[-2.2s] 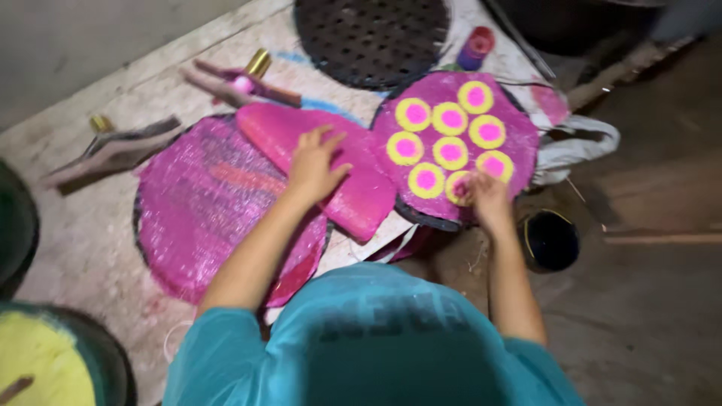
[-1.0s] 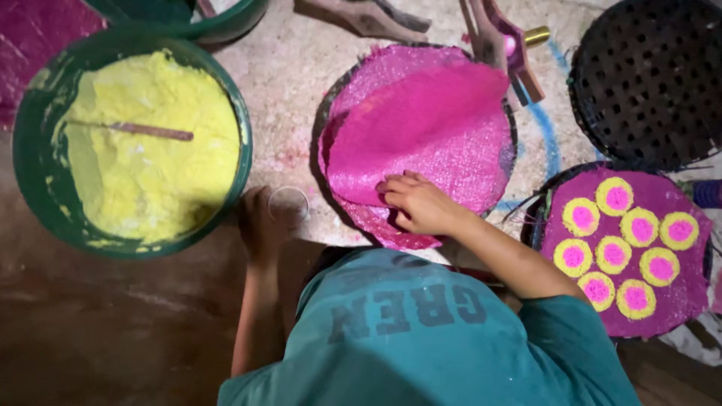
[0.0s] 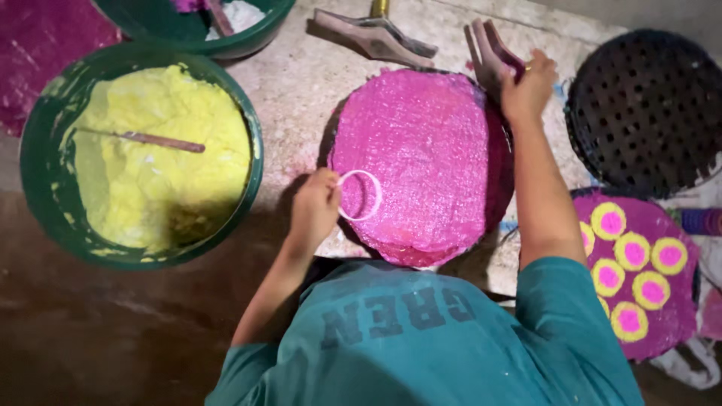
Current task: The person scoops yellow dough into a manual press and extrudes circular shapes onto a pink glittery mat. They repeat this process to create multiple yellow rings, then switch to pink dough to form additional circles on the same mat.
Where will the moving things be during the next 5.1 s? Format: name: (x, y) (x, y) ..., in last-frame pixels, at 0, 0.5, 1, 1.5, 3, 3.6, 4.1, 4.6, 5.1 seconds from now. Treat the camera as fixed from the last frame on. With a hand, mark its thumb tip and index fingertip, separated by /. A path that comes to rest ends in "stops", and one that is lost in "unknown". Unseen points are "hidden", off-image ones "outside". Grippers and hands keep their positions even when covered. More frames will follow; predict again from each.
thin white plastic ring: (359, 195) (375, 184) stops
wooden press with brass barrel for yellow dough: (377, 36) (365, 31) (296, 129) (219, 323) (41, 210) outside (133, 176) (148, 177) (85, 145)
wooden-handled knife with yellow dough: (144, 139) (144, 139) (144, 139) (144, 139) (147, 65) (122, 162) (137, 179) (164, 182) (186, 178)
left hand: (339, 186)/(337, 183) (357, 198)/(348, 173) (258, 194)/(235, 146) (188, 311)/(201, 287) (56, 211)/(36, 203) (2, 218)/outside (126, 193)/(85, 164) (128, 194)/(82, 158) (65, 143)/(14, 120)
right hand: (506, 72)/(533, 52) (384, 67)/(396, 47) (344, 154)/(334, 141) (209, 319)/(233, 282) (134, 74)/(140, 69) (104, 168)/(98, 167) (99, 195)/(75, 189) (135, 206)/(118, 194) (183, 203)/(146, 180)

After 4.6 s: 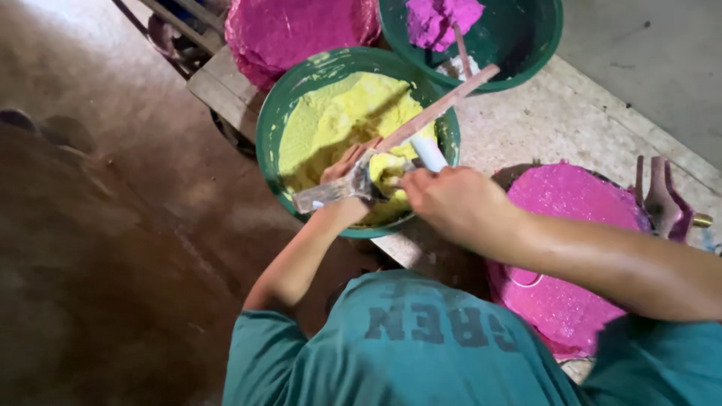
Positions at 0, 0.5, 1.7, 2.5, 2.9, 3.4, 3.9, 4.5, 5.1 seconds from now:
wooden press with brass barrel for yellow dough: (384, 167) (356, 121) (383, 168) (342, 113) (281, 95) (553, 265) (658, 337) (640, 375) (633, 366)
wooden-handled knife with yellow dough: (399, 178) (402, 181) (429, 174) (392, 183) (412, 156) (366, 172) stops
left hand: (382, 176)/(382, 136) (367, 118)/(359, 88) (384, 180)/(386, 134) (354, 130)/(325, 85) (317, 121)/(315, 108) (515, 300)/(549, 253) (622, 346)/(650, 313) (593, 288)/outside (589, 283)/(684, 260)
right hand: (430, 198)/(418, 182) (435, 209)/(425, 178) (476, 196)/(471, 184) (418, 197)/(413, 180) (429, 183)/(415, 166) (700, 279)/(701, 173) (672, 390)/outside outside/(596, 405) outside

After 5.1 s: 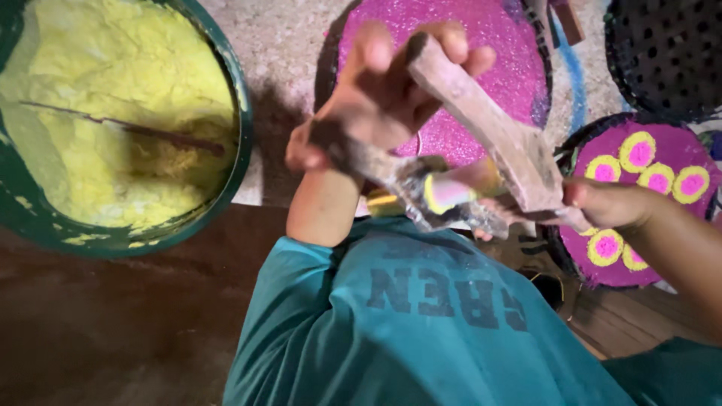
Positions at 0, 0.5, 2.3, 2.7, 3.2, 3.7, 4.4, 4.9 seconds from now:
thin white plastic ring: (402, 144) (402, 144) (402, 144) (402, 144) (402, 144) (402, 144) (402, 144) (412, 107)
wooden press with brass barrel for yellow dough: (463, 180) (479, 128) (332, 102) (474, 151) (448, 127) (458, 125) (483, 141) (581, 135)
left hand: (326, 147)/(395, 45) (359, 72)/(410, 6) (101, 69)/outside (368, 85)/(418, 47) (330, 39)/(356, 26) (352, 37)/(381, 30) (392, 60)/(431, 54) (402, 149)/(402, 62)
right hand: (573, 186)/(502, 205) (580, 147)/(531, 163) (481, 120)/(412, 127) (563, 165)/(517, 179) (507, 138)/(481, 150) (505, 137)/(496, 138) (549, 161)/(507, 171) (645, 191)/(544, 147)

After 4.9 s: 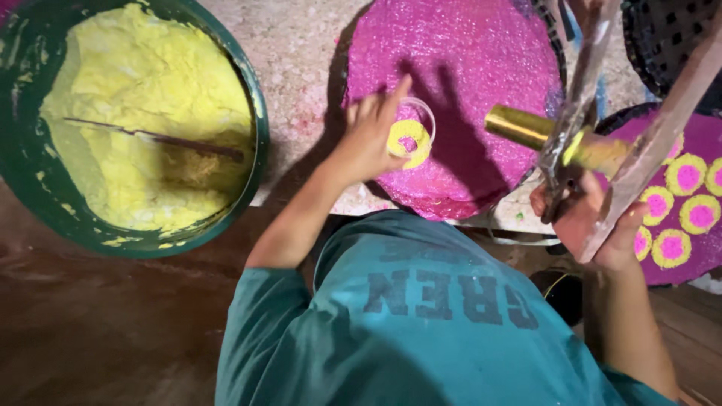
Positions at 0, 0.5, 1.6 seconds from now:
thin white plastic ring: (411, 123) (396, 100) (396, 100)
wooden press with brass barrel for yellow dough: (587, 149) (491, 123) (409, 63)
left hand: (407, 163)/(404, 78) (395, 49)/(416, 12) outside
right hand: (654, 209)/(551, 160) (561, 162)/(510, 156) (450, 77)/(458, 100)

